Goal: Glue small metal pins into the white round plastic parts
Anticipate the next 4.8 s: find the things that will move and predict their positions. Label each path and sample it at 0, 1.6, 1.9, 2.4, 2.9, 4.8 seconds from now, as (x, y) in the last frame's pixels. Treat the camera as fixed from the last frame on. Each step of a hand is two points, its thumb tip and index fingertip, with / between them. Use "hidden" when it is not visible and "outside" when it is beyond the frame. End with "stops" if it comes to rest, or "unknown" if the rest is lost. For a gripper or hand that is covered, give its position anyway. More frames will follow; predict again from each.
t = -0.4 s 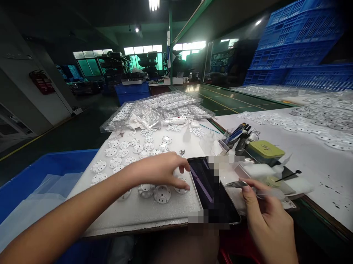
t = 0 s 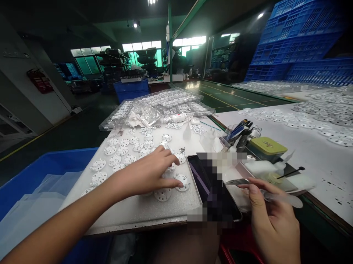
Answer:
white round plastic part: (181, 183) (181, 189) stops
glue syringe with orange tip: (273, 197) (239, 196) (241, 197) (241, 201) (240, 206) (283, 198)
metal tweezers: (240, 182) (225, 179) (227, 180) (226, 179) (225, 179) (243, 184)
left hand: (186, 185)/(180, 169) (181, 198)/(185, 184) (182, 198)/(185, 185) stops
right hand: (250, 187)/(244, 183) (271, 200)/(237, 207) (281, 197)/(237, 209) unknown

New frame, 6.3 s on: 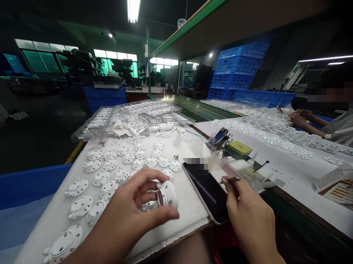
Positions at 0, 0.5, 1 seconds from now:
white round plastic part: (167, 196) (175, 210) (176, 213)
black smartphone: (207, 189) (204, 182) (201, 178)
left hand: (181, 204)/(166, 179) (189, 226)/(174, 195) (189, 227)/(176, 197)
right hand: (228, 182)/(227, 182) (207, 181)/(215, 170) (197, 183)/(209, 165)

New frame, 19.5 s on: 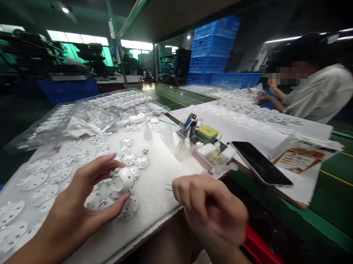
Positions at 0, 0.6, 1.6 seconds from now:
white round plastic part: (122, 181) (118, 188) (177, 164)
metal tweezers: (174, 188) (171, 180) (196, 192)
left hand: (123, 190)/(114, 155) (131, 203)/(133, 164) (161, 154)/(157, 147)
right hand: (226, 185)/(212, 220) (173, 163)/(171, 189) (181, 176)/(186, 194)

